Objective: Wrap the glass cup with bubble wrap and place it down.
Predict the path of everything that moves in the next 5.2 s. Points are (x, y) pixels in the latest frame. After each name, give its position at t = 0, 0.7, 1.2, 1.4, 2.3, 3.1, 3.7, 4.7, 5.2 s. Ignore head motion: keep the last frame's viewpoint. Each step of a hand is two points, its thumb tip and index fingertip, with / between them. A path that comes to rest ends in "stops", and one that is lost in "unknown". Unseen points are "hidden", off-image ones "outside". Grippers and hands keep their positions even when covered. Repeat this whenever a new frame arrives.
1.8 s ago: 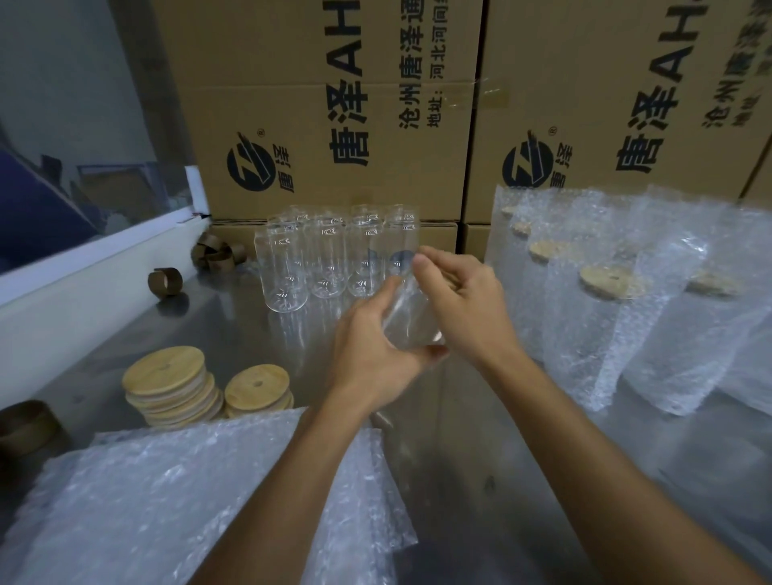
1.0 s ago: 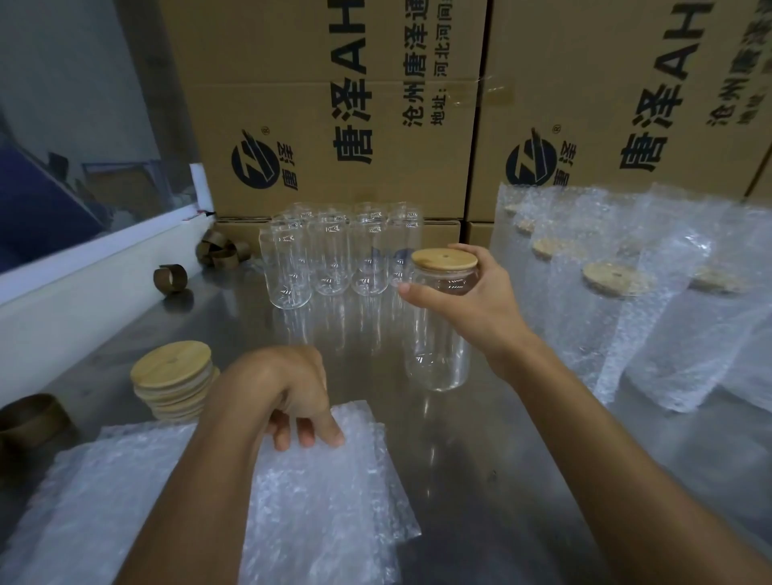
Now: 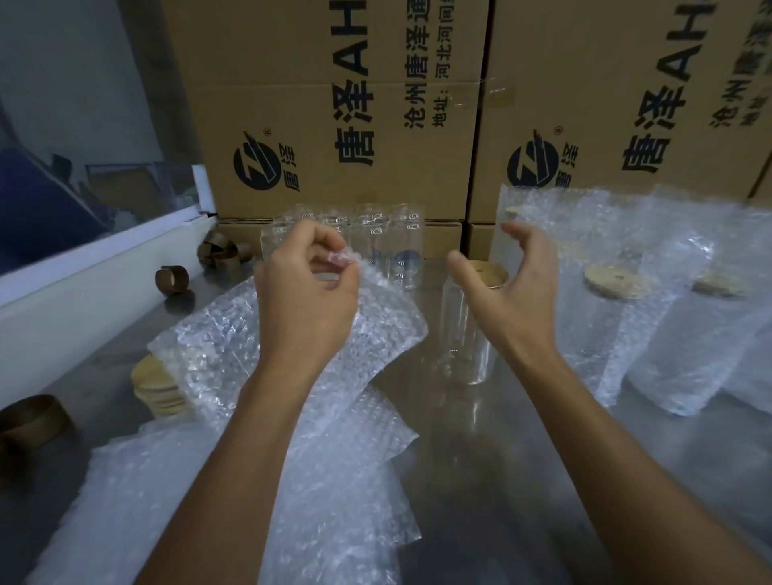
glass cup with wooden lid: (469, 323) (469, 323) (469, 323) (469, 323) (469, 323) (469, 323) (469, 323) (469, 323) (486, 291)
bubble wrap bag: (283, 344) (321, 273) (352, 320) (364, 334) (368, 346) (370, 291) (340, 331) stops
left hand: (356, 261)/(348, 247) (380, 297)/(368, 236) (394, 329)/(393, 327) (396, 348)/(384, 328) (382, 307)/(384, 331) (358, 247)/(354, 270) (354, 306)/(360, 330) (343, 304)/(340, 325) (342, 316)/(347, 315)
right hand: (453, 255)/(500, 226) (418, 275)/(403, 290) (387, 327)/(379, 334) (391, 347)/(384, 345) (381, 327)/(385, 333) (403, 299)/(398, 313) (415, 324)/(417, 327) (429, 303)/(511, 238) (445, 285)/(455, 298)

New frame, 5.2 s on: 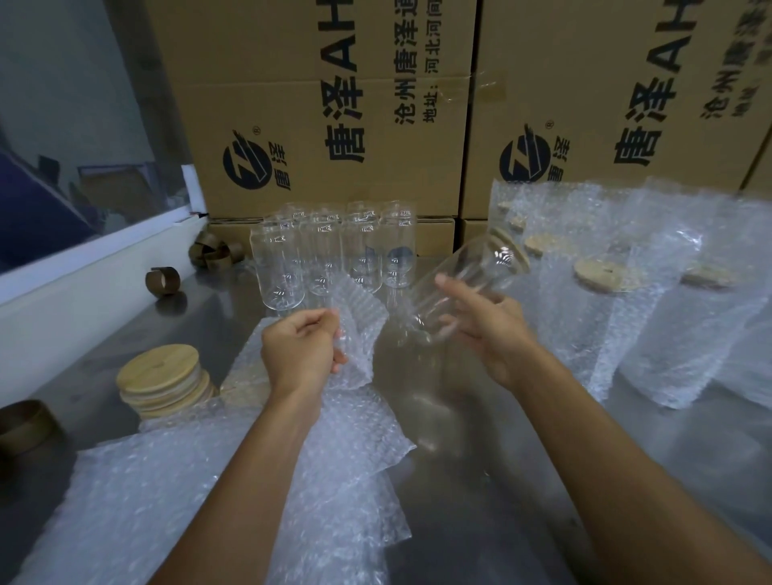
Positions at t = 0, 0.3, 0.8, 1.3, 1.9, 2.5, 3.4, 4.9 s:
glass cup with wooden lid: (464, 287) (434, 276) (410, 301) (398, 316) (380, 325) (357, 327) (357, 324) (387, 336)
bubble wrap bag: (332, 332) (333, 334) (322, 334) (367, 362) (368, 363) (362, 313) (358, 310) (389, 328)
left hand: (332, 315)/(337, 314) (347, 312)/(350, 315) (343, 311)/(348, 314) (352, 321)/(360, 327) (336, 323)/(343, 324) (320, 247)/(329, 251) (384, 315)/(336, 280) (367, 256)/(368, 247)
right hand: (434, 282)/(446, 295) (428, 257)/(402, 287) (388, 298)/(409, 293) (363, 337)/(403, 300) (418, 338)/(412, 341) (421, 261)/(417, 265) (384, 352)/(394, 284) (396, 256)/(391, 271)

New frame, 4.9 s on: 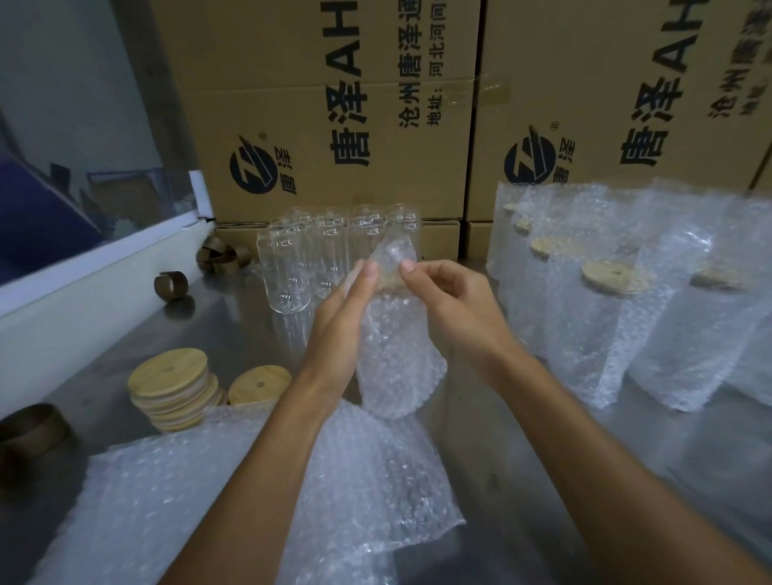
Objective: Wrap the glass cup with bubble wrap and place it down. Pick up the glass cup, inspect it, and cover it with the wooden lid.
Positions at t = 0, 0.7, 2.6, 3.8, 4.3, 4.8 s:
glass cup with wooden lid: (394, 340) (414, 340) (457, 235) stops
bubble wrap bag: (396, 332) (414, 338) (460, 226) stops
left hand: (374, 260)/(374, 251) (426, 318)/(390, 273) (386, 437)/(405, 477) unknown
right hand: (402, 259)/(398, 274) (402, 283)/(399, 282) (434, 256)/(474, 248) unknown

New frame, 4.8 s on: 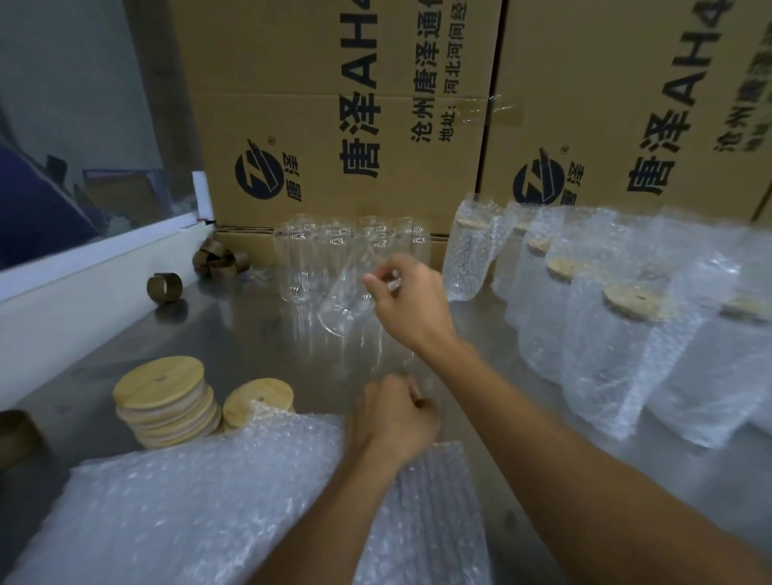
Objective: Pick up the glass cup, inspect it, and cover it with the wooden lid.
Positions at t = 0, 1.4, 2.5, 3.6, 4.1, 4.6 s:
clear glass cup: hidden (410, 339) (425, 334) (411, 323) (419, 324) (424, 318)

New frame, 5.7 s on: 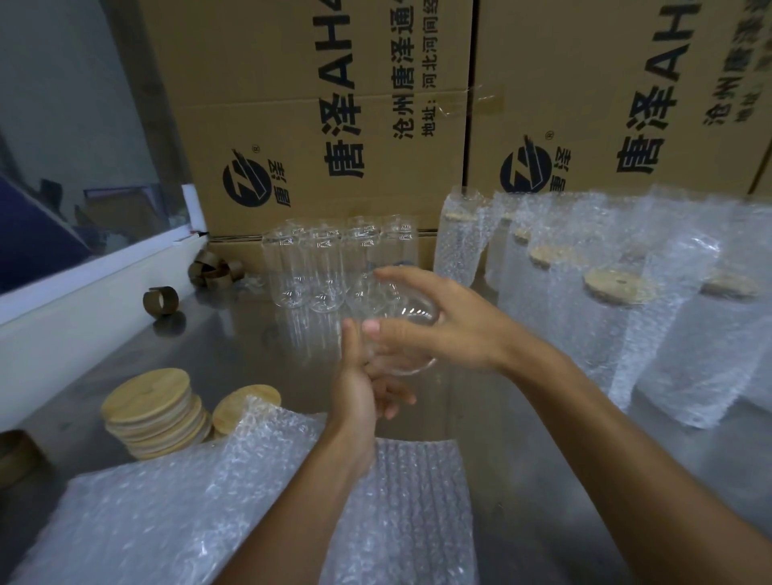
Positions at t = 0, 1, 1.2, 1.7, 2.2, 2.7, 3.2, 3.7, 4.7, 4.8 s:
clear glass cup: (392, 323) (415, 307) (420, 312) (413, 311) (412, 317) (417, 327) (395, 324) (396, 314) (419, 296) (423, 296)
left hand: (346, 316)/(406, 332) (379, 316)/(391, 356) (379, 316)/(387, 354) (386, 320)/(379, 356) (370, 314)/(386, 362) (375, 314)/(386, 360) (365, 321)/(379, 336) (371, 324)/(368, 296) (411, 337)/(415, 337) (409, 326)/(419, 338)
right hand: (369, 324)/(368, 266) (417, 235)/(423, 247) (424, 232)/(445, 269) (430, 230)/(432, 268) (445, 227)/(436, 271) (418, 241)/(413, 271) (381, 320)/(403, 292) (369, 333)/(404, 282) (407, 260)/(426, 227) (419, 247)/(438, 234)

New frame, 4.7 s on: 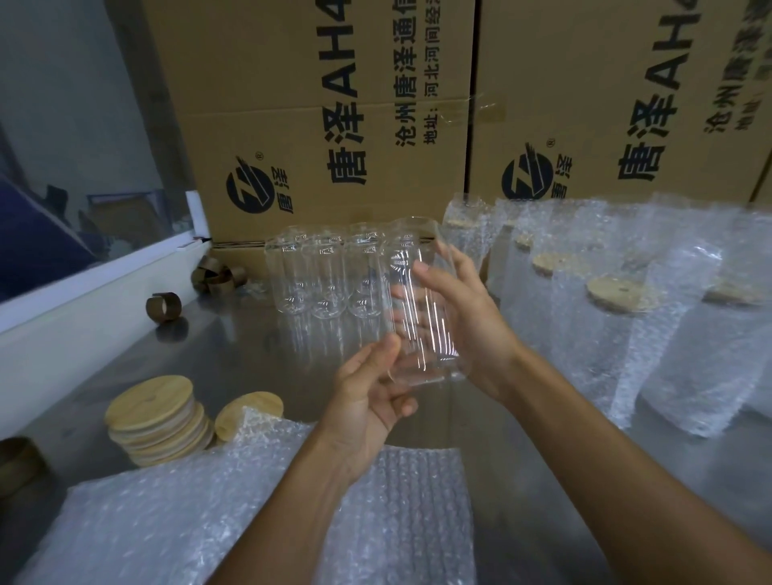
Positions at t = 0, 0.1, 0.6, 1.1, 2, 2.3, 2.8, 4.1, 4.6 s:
clear glass cup: (421, 304) (425, 304) (428, 306) (432, 303) (433, 304) (434, 312) (416, 327) hidden (401, 340)
round wooden lid: (148, 402) (148, 402) (148, 402) (148, 402) (148, 402) (148, 402) (148, 402) (133, 409) (145, 409)
left hand: (414, 346)/(417, 345) (412, 335)/(421, 345) (419, 347)/(432, 357) (425, 351)/(425, 360) (425, 348)/(445, 362) (454, 371)/(419, 356) (438, 383)/(387, 350) unknown
right hand: (410, 268)/(428, 235) (421, 255)/(440, 242) (412, 264)/(432, 243) (431, 245)/(445, 242) (429, 247)/(421, 261) (410, 263)/(446, 235) (394, 285)/(432, 262) (101, 459)/(144, 397) (122, 423)/(163, 383)

